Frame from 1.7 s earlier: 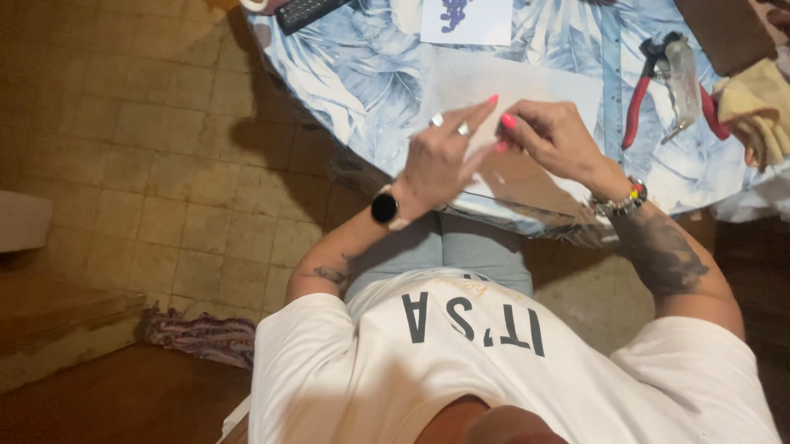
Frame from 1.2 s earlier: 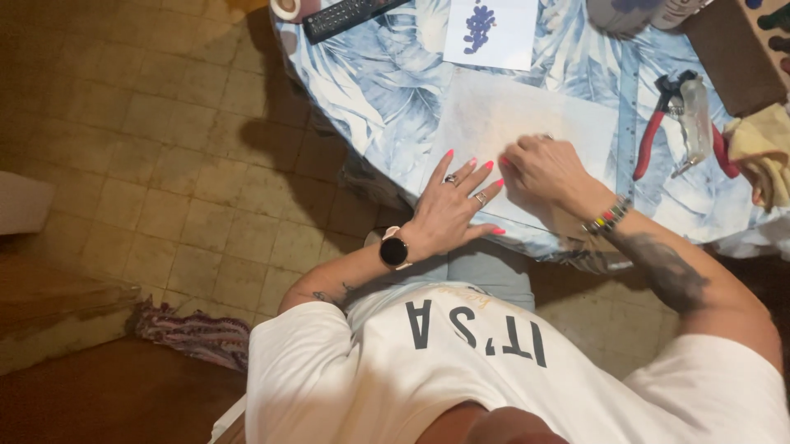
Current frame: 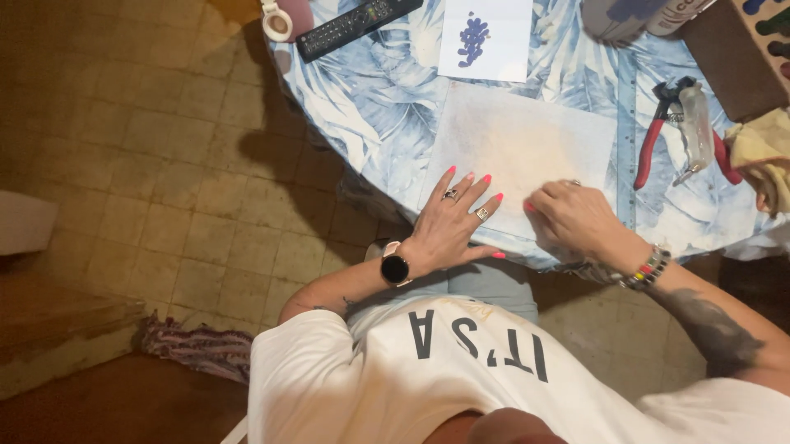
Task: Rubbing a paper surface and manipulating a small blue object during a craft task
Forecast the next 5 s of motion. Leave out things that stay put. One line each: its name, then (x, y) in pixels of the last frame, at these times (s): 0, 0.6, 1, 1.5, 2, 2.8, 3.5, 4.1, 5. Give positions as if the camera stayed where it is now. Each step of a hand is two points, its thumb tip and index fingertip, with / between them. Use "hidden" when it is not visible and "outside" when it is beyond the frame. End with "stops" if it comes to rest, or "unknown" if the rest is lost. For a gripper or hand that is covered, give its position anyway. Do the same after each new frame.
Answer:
left hand: (502, 253)/(501, 198) (500, 251)/(500, 199) (500, 253)/(501, 198) (511, 240)/(508, 188) (528, 168)/(528, 150) (519, 164)/(527, 157) (509, 196)/(515, 165) (508, 236)/(508, 194) (506, 245)/(508, 194)
right hand: (532, 209)/(536, 205) (504, 185)/(512, 178) (489, 162)/(497, 155) (554, 197)/(552, 191) (534, 153)/(517, 169) (537, 155)/(521, 171) (538, 191)/(545, 195) (502, 140)/(515, 153) (529, 200)/(538, 197)

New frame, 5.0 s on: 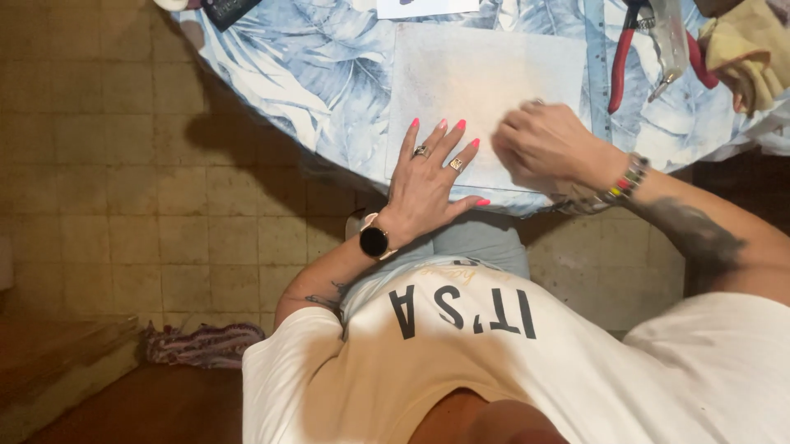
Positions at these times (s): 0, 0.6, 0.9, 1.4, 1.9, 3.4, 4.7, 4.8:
small blue piece: hidden hidden hidden (499, 125) (502, 122) (499, 122) (491, 139) (490, 144)
left hand: (485, 202)/(478, 146) (487, 202)/(476, 145) (496, 189)/(479, 138) (491, 129)/(498, 117) (480, 147)/(477, 122) (494, 144)/(499, 106) (487, 149)/(484, 133) (486, 151)/(485, 135)
right hand: (502, 147)/(511, 143) (458, 103)/(474, 106) (561, 137)/(562, 127) (503, 121)/(520, 139) (504, 115)/(507, 131) (504, 114)/(501, 132) (494, 131)/(499, 149) (494, 136)/(498, 150)

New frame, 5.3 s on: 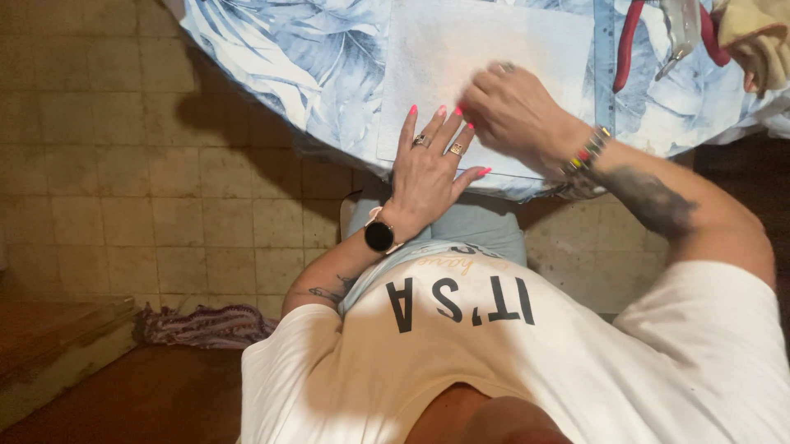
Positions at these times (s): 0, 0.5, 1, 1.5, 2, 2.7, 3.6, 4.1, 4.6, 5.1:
left hand: (488, 169)/(473, 126) (493, 183)/(472, 125) (492, 190)/(472, 126) (487, 125)/(481, 85) (491, 115)/(496, 96) (481, 168)/(467, 124) (481, 184)/(460, 126) (480, 188)/(462, 126) (480, 190)/(461, 125) (484, 164)/(464, 114)
right hand: (464, 100)/(476, 106) (484, 117)/(500, 121) (423, 47)/(441, 53) (523, 96)/(529, 99) (499, 91)/(504, 107) (483, 110)/(485, 103) (451, 94)/(457, 78) (505, 133)/(505, 127) (437, 72)/(447, 66) (519, 62)/(532, 68)

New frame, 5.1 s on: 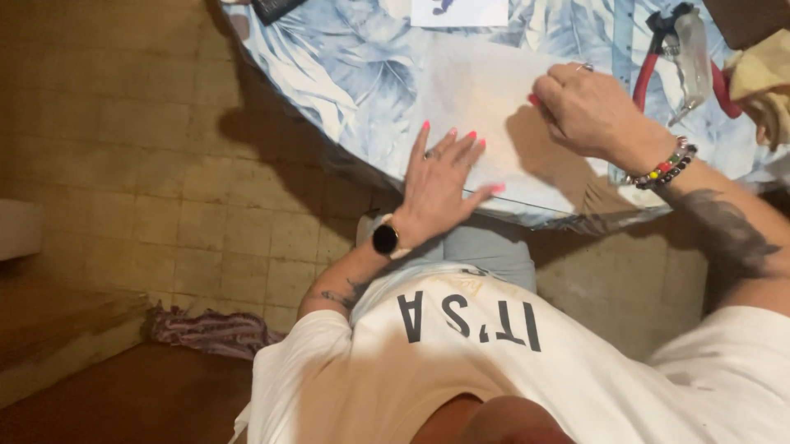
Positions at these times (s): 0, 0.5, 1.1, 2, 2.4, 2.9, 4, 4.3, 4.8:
small blue piece: hidden (515, 108) (509, 131) hidden hidden hidden hidden hidden (517, 137)
left hand: (501, 187)/(486, 141) (506, 119)/(520, 93) (503, 152)/(502, 128) (503, 210)/(495, 166) (505, 219)/(495, 165) (508, 218)/(498, 164) (507, 226)/(501, 163) (509, 225)/(499, 164) (505, 163)/(505, 119)
right hand: (539, 99)/(550, 106) (524, 103)/(515, 116) (515, 129)/(517, 137) (506, 157)/(511, 150) (473, 104)/(487, 114) (526, 159)/(530, 149) (475, 103)/(494, 111) (491, 139)/(510, 140) (524, 130)/(518, 147)

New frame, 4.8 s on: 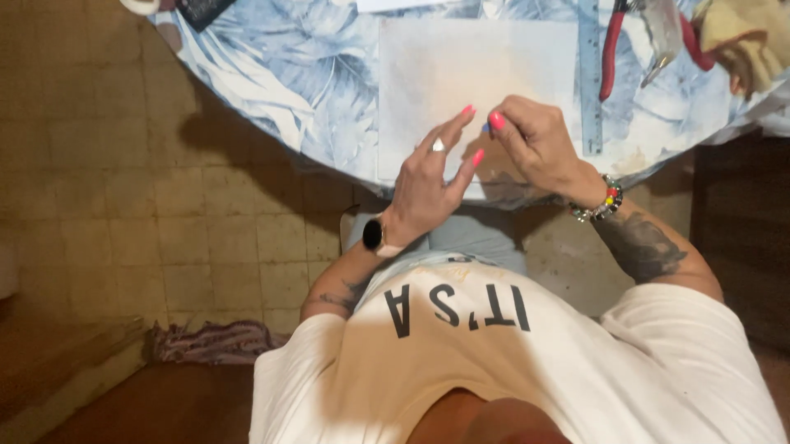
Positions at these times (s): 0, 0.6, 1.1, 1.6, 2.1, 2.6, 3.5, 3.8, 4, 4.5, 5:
left hand: (477, 158)/(471, 112) (478, 137)/(484, 109) (465, 129)/(486, 111) (475, 140)/(486, 115) (469, 167)/(458, 133) (482, 193)/(457, 139) (481, 201)/(459, 138) (481, 201)/(458, 139) (481, 201)/(455, 140) (483, 154)/(474, 106) (487, 147)/(493, 108)
right hand: (493, 119)/(490, 136) (490, 114)/(478, 128) (491, 116)/(477, 134) (492, 117)/(480, 138) (468, 98)/(478, 101) (469, 128)/(476, 120) (498, 142)/(501, 136) (454, 114)/(469, 109) (453, 117)/(469, 116) (507, 110)/(506, 130) (500, 111)/(486, 123)

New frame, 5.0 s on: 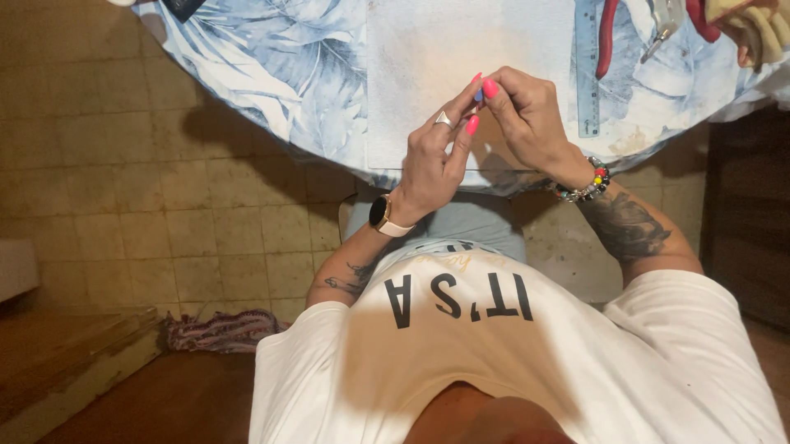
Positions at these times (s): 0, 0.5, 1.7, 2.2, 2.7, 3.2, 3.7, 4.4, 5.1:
small blue piece: (479, 96) (466, 103) (459, 118) (458, 116) hidden hidden hidden hidden (475, 106)
left hand: (474, 124)/(478, 82) (461, 131)/(452, 83) (452, 127)/(461, 94) (458, 134)/(460, 98) (452, 152)/(439, 120) (468, 162)/(436, 118) (466, 165)/(435, 119) (474, 180)/(438, 120) (469, 136)/(470, 92)
right hand: (486, 85)/(474, 99) (472, 92)/(462, 108) (467, 112)/(458, 124) (462, 113)/(459, 123) (432, 48)/(448, 54) (484, 121)/(494, 123) (447, 94)/(469, 105) (447, 94)/(463, 90) (479, 96)/(480, 115)

